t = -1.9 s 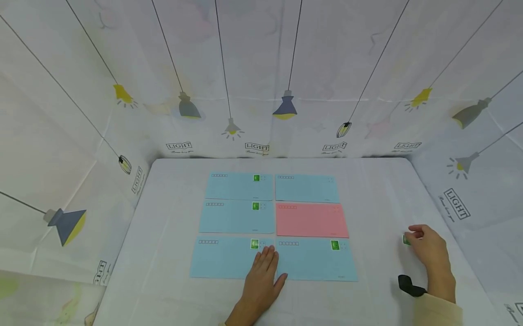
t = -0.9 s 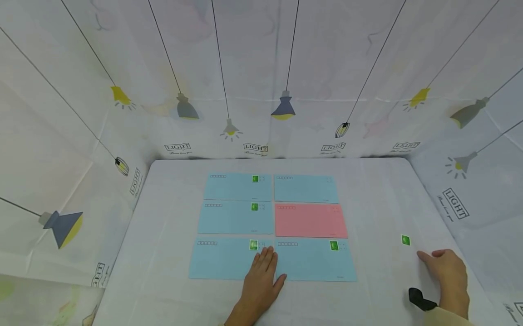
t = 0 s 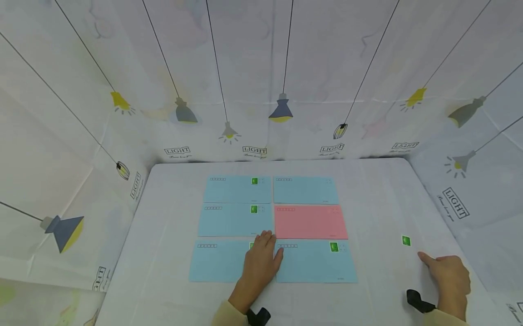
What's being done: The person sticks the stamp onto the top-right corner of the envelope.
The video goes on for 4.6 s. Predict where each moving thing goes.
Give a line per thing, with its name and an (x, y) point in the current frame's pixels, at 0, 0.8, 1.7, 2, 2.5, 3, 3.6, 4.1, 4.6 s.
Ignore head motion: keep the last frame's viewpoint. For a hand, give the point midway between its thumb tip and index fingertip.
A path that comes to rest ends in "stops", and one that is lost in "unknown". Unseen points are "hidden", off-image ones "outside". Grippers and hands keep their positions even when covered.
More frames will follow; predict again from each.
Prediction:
green postage stamp: hidden (430, 257) (434, 256) (433, 257) (431, 247) (410, 241) (387, 227) (376, 221) (374, 220)
left hand: (284, 240) (287, 227) stops
right hand: (433, 260) (432, 256) (436, 255) (442, 255) (439, 246) (420, 236) (394, 222) (384, 218) (380, 217)

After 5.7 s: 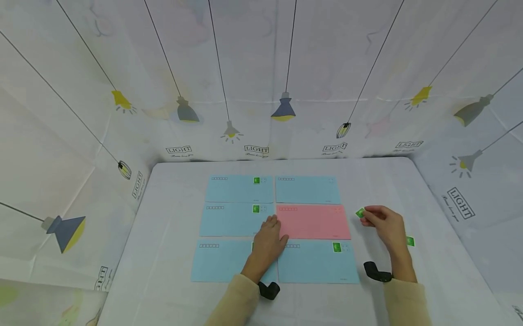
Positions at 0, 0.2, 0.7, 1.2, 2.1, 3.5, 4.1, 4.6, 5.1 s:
green postage stamp: (361, 213) (356, 210) (345, 207) (333, 208) stops
right hand: (369, 209) (364, 206) (351, 201) (340, 202) (335, 202) (337, 205) (342, 203) (353, 202) (373, 205)

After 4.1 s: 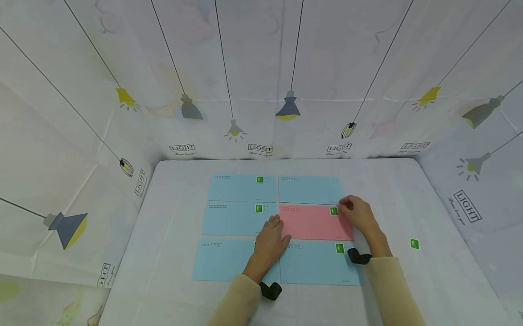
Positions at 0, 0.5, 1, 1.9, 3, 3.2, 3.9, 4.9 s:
right hand: (345, 204) (358, 203) (377, 206) (417, 230) (418, 238) stops

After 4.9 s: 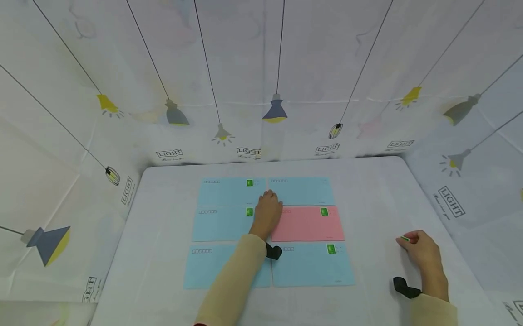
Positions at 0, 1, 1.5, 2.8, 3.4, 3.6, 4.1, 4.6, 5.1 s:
green postage stamp: (406, 238) (401, 235) (392, 229) (346, 189) (326, 179) (322, 177) (318, 181) stops
right hand: (407, 238) (410, 232) (400, 226) (354, 185) (335, 176) (331, 175) (326, 177) stops

